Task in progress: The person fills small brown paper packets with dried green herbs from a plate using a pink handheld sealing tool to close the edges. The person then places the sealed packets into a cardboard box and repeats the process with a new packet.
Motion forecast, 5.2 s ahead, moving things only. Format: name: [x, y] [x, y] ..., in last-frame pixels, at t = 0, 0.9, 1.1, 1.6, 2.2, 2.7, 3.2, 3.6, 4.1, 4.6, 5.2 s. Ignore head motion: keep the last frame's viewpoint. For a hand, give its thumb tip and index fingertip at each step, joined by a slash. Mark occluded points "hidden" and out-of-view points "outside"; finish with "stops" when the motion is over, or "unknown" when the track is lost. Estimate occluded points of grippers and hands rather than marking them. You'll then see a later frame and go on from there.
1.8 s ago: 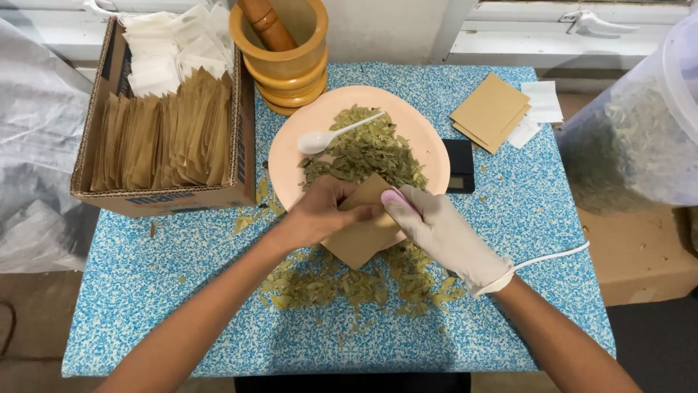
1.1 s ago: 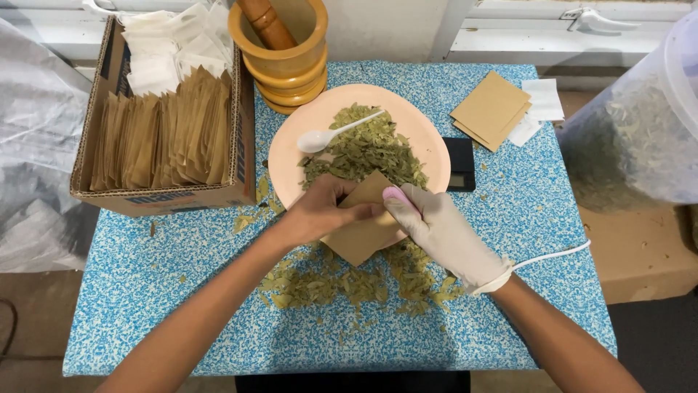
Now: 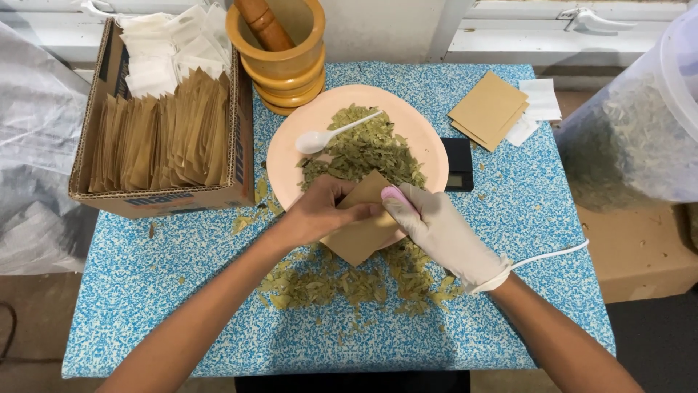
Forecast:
brown paper packet: [363, 221] [363, 220] [363, 220] [363, 220] [363, 220] [364, 220] [363, 220] [362, 220] [363, 222] [366, 230] [367, 235]
left hand: [371, 208]/[365, 222] [375, 210]/[374, 221] [371, 209]/[370, 219] [370, 208]/[369, 217] [372, 208]/[370, 218] [376, 208]/[366, 224] [370, 202]/[366, 218] [370, 189]/[363, 211] [371, 189]/[353, 216] [378, 201]/[359, 227] [381, 205]/[367, 231]

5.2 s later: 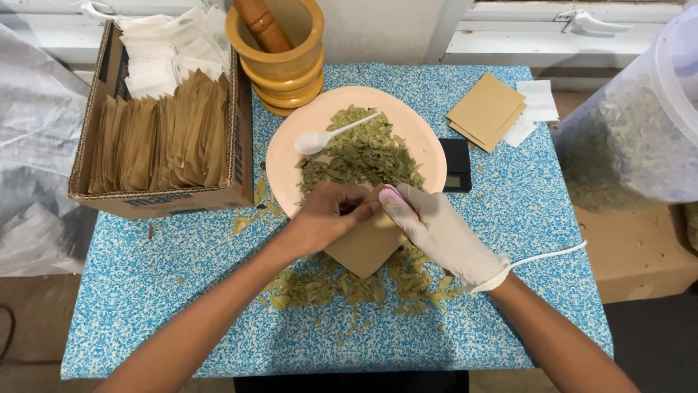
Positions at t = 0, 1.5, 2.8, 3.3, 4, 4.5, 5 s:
left hand: [380, 205]/[366, 230] [386, 205]/[388, 189] [380, 191]/[390, 201] [378, 196]/[388, 203] [380, 200]/[388, 208] [381, 203]/[390, 206] [385, 204]/[393, 186]
right hand: [380, 193]/[397, 225] [378, 208]/[394, 208] [389, 194]/[404, 213] [388, 194]/[406, 216] [373, 201]/[389, 203] [382, 203]/[399, 211] [387, 204]/[409, 215]

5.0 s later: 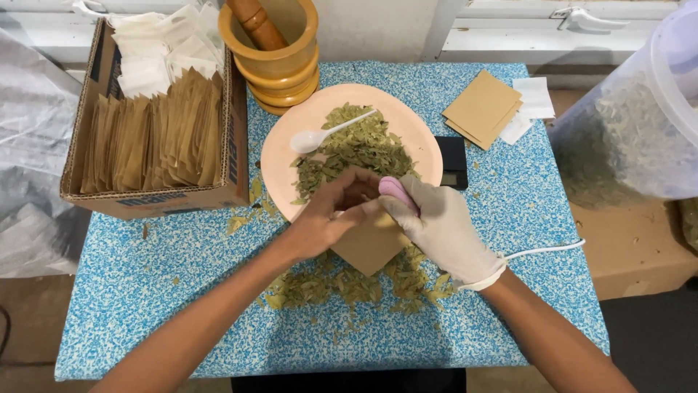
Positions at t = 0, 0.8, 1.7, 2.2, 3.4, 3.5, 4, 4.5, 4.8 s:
brown paper packet: [369, 236] [363, 249] [358, 244] [354, 234] [359, 224] [359, 223] [350, 199] [340, 171] [339, 171]
pink handheld heat sealer: [397, 194] [381, 206] [379, 200] [375, 195] [389, 185] [390, 183] [394, 183] stops
left hand: [380, 202]/[389, 184] [382, 212]/[382, 191] [380, 198]/[382, 186] [371, 182]/[377, 177] [364, 203]/[370, 197] [367, 199]/[373, 196] [349, 173]/[355, 185] [326, 154]/[332, 164] [327, 153]/[334, 164]
right hand: [383, 202]/[405, 213] [367, 214]/[394, 216] [372, 207]/[393, 215] [373, 210]/[384, 201] [391, 196]/[402, 202] [392, 194]/[403, 202] [391, 193]/[401, 192] [391, 192]/[400, 180] [391, 193]/[399, 183]

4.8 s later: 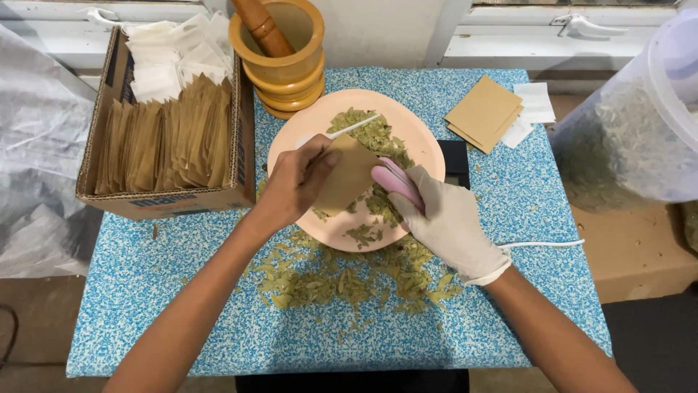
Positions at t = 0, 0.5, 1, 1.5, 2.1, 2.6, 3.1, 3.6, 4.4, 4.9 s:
brown paper packet: [345, 175] [347, 174] [340, 177] [343, 180] [353, 189] [354, 189] [353, 189] [352, 188] [354, 193] [355, 194]
left hand: [333, 157]/[340, 168] [334, 160]/[340, 170] [348, 182]/[347, 180] [347, 186]/[346, 185] [361, 193]/[359, 198] [357, 193]/[357, 195] [359, 192]/[351, 202] [366, 190]/[351, 202] [361, 200]/[356, 200] [368, 204]/[357, 213]
right hand: [394, 196]/[402, 187] [397, 195]/[404, 195] [395, 197]/[402, 198] [396, 199]/[401, 198] [393, 201]/[402, 202] [393, 200]/[402, 205] [393, 200]/[403, 203] [391, 202]/[400, 193] [390, 205]/[398, 195] [382, 208]/[396, 193]

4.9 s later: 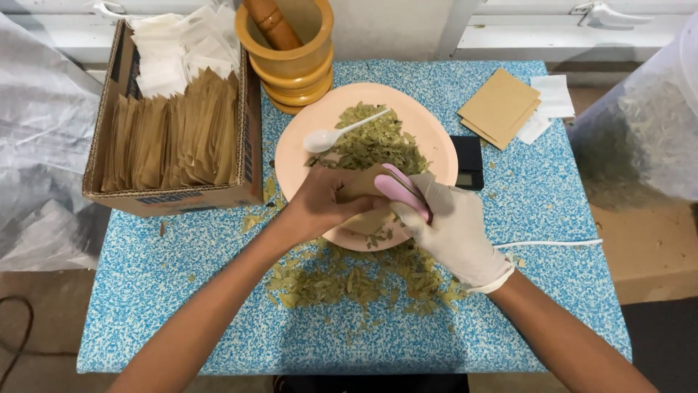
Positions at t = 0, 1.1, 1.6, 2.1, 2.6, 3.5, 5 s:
brown paper packet: [365, 192] [372, 212] [373, 218] [363, 193] hidden hidden [370, 183]
left hand: [378, 202]/[367, 211] [403, 197]/[397, 183] [403, 209]/[398, 195] [397, 201]/[394, 188] [403, 206]/[405, 187] [405, 204]/[399, 188] [391, 209]/[393, 178]
right hand: [393, 206]/[407, 191] [399, 205]/[411, 196] [400, 213]/[409, 212] [395, 210]/[403, 186] [396, 205]/[408, 194] [401, 206]/[417, 209] [407, 195]/[420, 201]

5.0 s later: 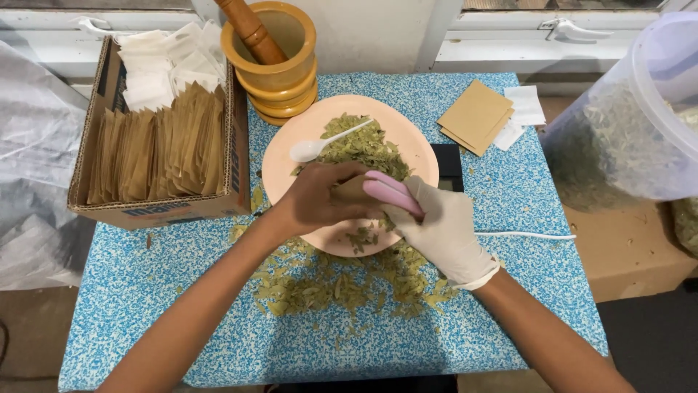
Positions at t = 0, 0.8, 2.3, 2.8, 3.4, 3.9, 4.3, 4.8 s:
brown paper packet: [353, 190] [349, 167] [339, 180] [339, 174] [352, 185] [356, 197] stops
pink handheld heat sealer: [393, 193] [402, 175] [396, 185] [399, 182] [396, 187] [393, 192] stops
left hand: [374, 214]/[376, 185] [359, 179]/[362, 162] [340, 147]/[346, 165] [350, 166]/[348, 170] [364, 180]/[362, 177] [374, 190]/[355, 201] [374, 192]/[357, 205] [379, 206]/[381, 158]
right hand: [390, 200]/[402, 206] [395, 190]/[410, 169] [394, 196]/[406, 179] [392, 195]/[407, 182] [394, 199]/[405, 192] [390, 205]/[402, 196] stops

